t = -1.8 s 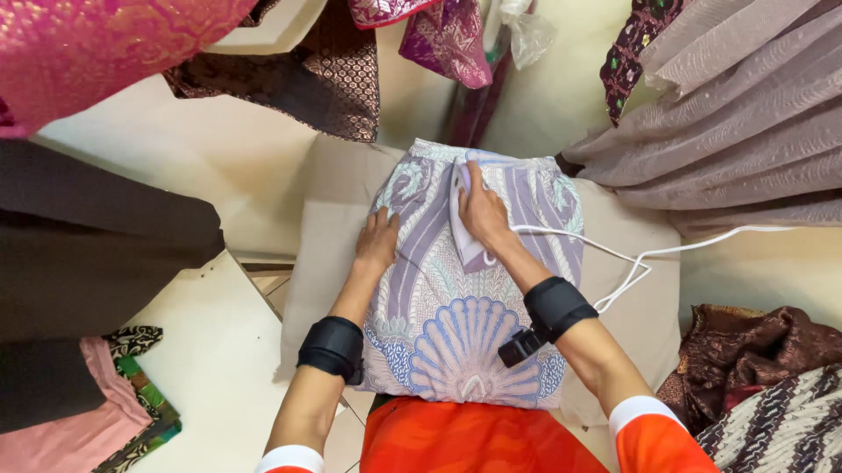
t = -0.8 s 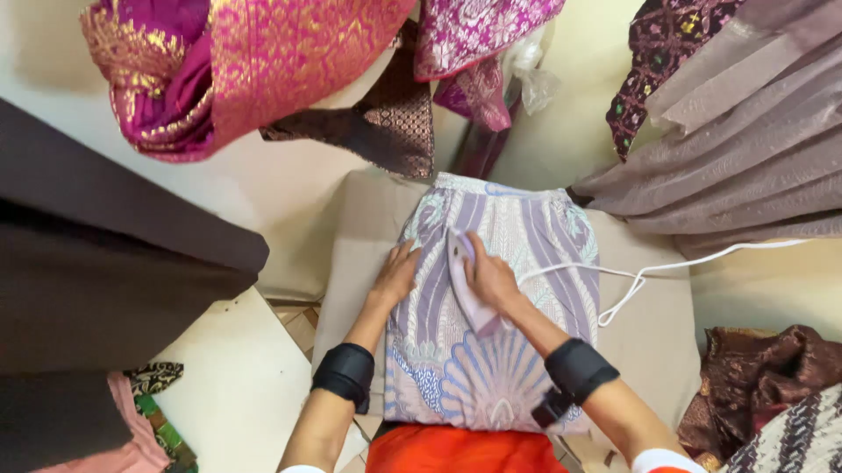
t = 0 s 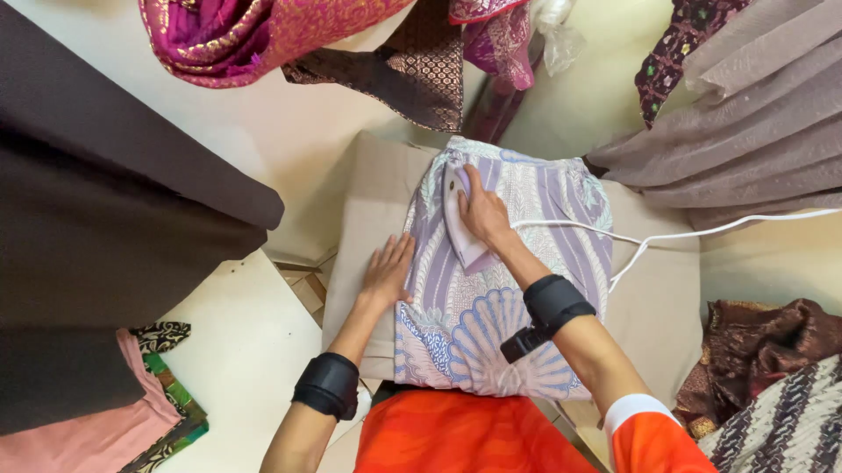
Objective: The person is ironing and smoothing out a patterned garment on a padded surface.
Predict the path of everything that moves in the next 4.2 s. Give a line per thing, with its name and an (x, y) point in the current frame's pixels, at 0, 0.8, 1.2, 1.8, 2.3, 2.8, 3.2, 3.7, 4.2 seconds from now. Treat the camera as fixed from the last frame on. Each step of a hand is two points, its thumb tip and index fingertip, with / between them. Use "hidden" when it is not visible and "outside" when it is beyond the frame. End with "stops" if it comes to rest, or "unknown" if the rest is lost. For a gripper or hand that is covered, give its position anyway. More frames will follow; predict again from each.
white and lilac iron: (467, 218) (479, 261) (491, 271) (470, 333) (472, 367) (473, 363) (499, 387) (517, 402) (546, 403)
left hand: (409, 302)/(411, 239) (395, 318)/(402, 250) (394, 330)/(395, 251) (397, 288)/(416, 264) (400, 288)/(414, 265) (413, 298)/(416, 281) (430, 321)/(432, 301) (436, 337)/(442, 306) (455, 338)/(472, 308)
right hand: (461, 196)/(468, 166) (473, 237)/(481, 206) (484, 250)/(492, 220) (456, 325)/(448, 291) (447, 372)/(444, 343) (443, 361)/(443, 336) (474, 388)/(474, 356) (495, 418)/(493, 386) (520, 416)/(521, 388)

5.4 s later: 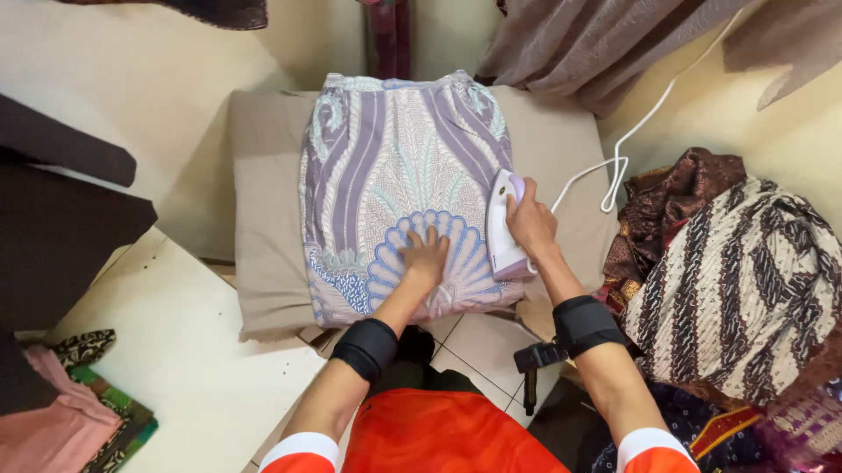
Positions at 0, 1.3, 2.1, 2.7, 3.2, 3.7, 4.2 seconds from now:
white and lilac iron: (509, 225) (498, 180) (497, 139) (512, 161) (482, 142) (473, 122) (454, 116)
left hand: (441, 276)/(443, 234) (426, 210)/(434, 163) (425, 208)/(433, 162) (423, 208)/(434, 162) (424, 207)/(431, 159) (423, 206)/(427, 159) (394, 193)/(382, 146)
right hand: (510, 198)/(526, 180) (494, 156)/(510, 137) (495, 113)/(510, 95) (509, 138)/(523, 119) (477, 117)/(492, 93) (462, 96)/(475, 75) (440, 89)/(452, 70)

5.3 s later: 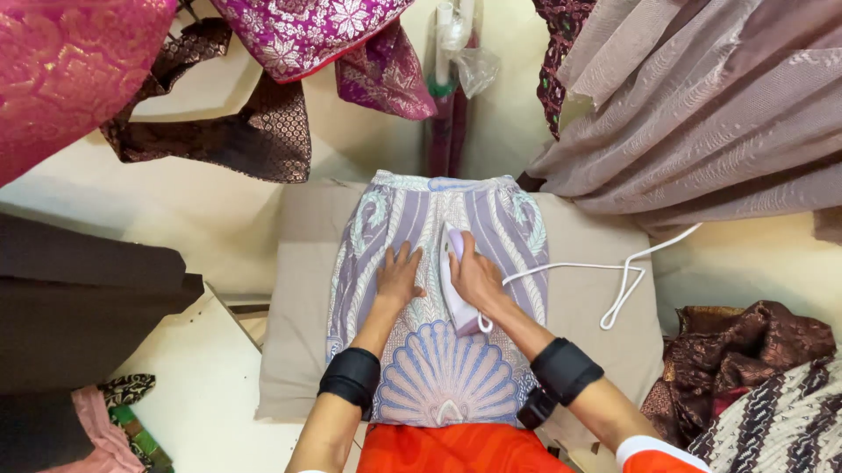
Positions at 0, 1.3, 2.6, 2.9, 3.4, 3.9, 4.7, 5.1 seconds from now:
white and lilac iron: (463, 280) (423, 309) (406, 278) (402, 247) (391, 247) (445, 252) (502, 245) (518, 310)
left hand: (421, 299)/(419, 250) (380, 276)/(384, 229) (362, 269)/(366, 226) (360, 273)/(365, 226) (359, 271)/(361, 225) (356, 273)/(361, 228) (351, 259)/(357, 230) (471, 272)/(475, 235)
right hand: (451, 258)/(465, 232) (411, 286)/(423, 258) (396, 254)/(410, 227) (391, 222)/(406, 199) (376, 222)/(389, 197) (443, 219)/(461, 199) (501, 219)/(520, 198) (515, 290)/(526, 258)

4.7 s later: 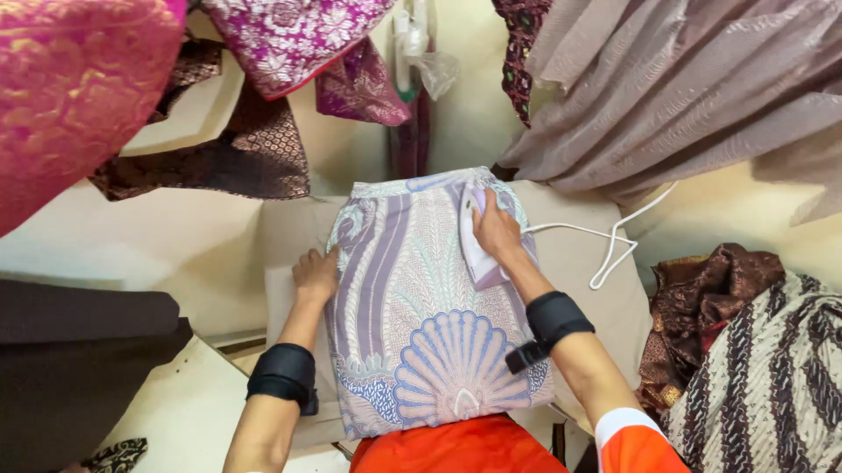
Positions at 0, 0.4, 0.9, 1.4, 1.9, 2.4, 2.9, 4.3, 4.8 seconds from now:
white and lilac iron: (482, 236) (508, 294) (541, 235) (539, 232) (543, 274) (551, 271) (546, 240) (531, 226) (540, 246)
left hand: (338, 277)/(339, 248) (455, 269)/(453, 234) (465, 284)/(460, 240) (462, 286)/(463, 240) (462, 287)/(463, 245) (457, 283)/(464, 246) stops
right hand: (476, 212)/(490, 190) (501, 275)/(506, 244) (536, 214)/(543, 186) (532, 209)/(537, 183) (538, 256)/(538, 225) (546, 252)/(550, 224) (541, 220)/(544, 193) (522, 204)/(526, 178) (535, 224)/(539, 197)

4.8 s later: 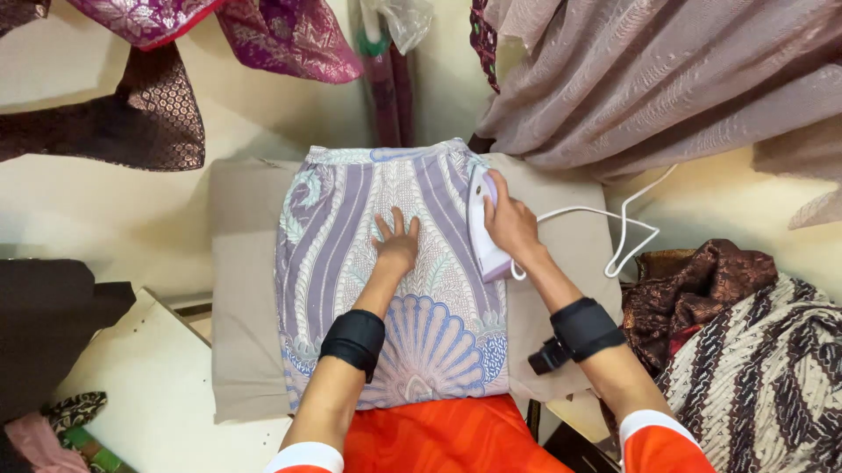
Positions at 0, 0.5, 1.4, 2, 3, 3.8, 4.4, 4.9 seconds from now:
white and lilac iron: (489, 225) (493, 290) (492, 286) (504, 348) (507, 328) (504, 312) (506, 330) (503, 263)
left hand: (402, 255)/(416, 216) (402, 256)/(416, 219) (403, 264)/(414, 220) (417, 297)/(420, 257) (436, 374)/(441, 317) (434, 369)/(436, 314) (442, 293)/(446, 254) (438, 282)/(443, 228)
right hand: (485, 200)/(493, 170) (490, 269)/(495, 236) (488, 263)/(495, 232) (502, 325)/(507, 291) (507, 302)/(520, 274) (501, 286)/(514, 256) (503, 308)/(511, 276) (499, 242)/(508, 212)

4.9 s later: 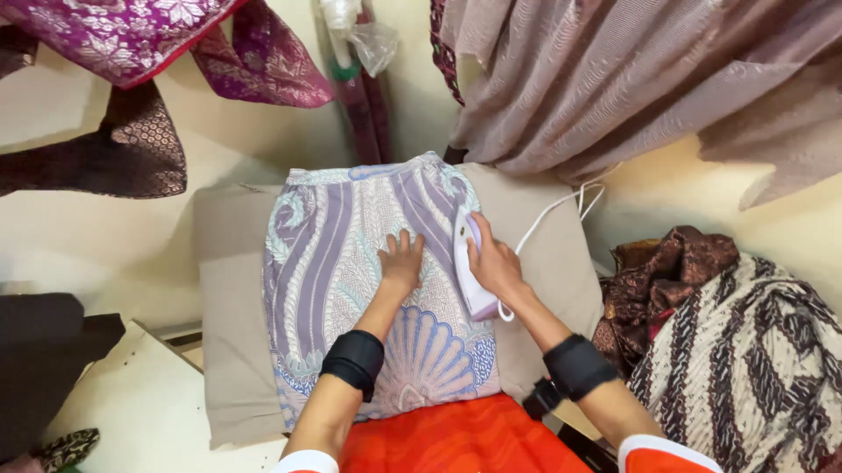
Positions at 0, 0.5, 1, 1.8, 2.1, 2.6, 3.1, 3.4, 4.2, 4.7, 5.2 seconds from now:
white and lilac iron: (475, 263) (457, 209) (440, 249) (404, 242) (394, 208) (385, 239) (365, 262) (350, 242) (323, 237) (309, 272) (298, 282)
left hand: (418, 289)/(419, 236) (420, 289)/(419, 237) (391, 280)/(389, 233) (348, 281)/(329, 225) (350, 279)/(329, 226) (353, 275)/(334, 224) (350, 280)/(332, 227) (321, 287)/(308, 233) (310, 287)/(297, 235) (306, 291)/(276, 244) (281, 322)/(268, 277)
right hand: (469, 244)/(476, 214) (446, 185)/(450, 156) (429, 234)/(428, 204) (390, 223)/(389, 194) (381, 181)/(385, 154) (376, 218)/(374, 189) (352, 241)/(352, 212) (337, 219)/(339, 188) (307, 212)/(309, 182) (294, 251)/(295, 221) (284, 262)/(283, 232)

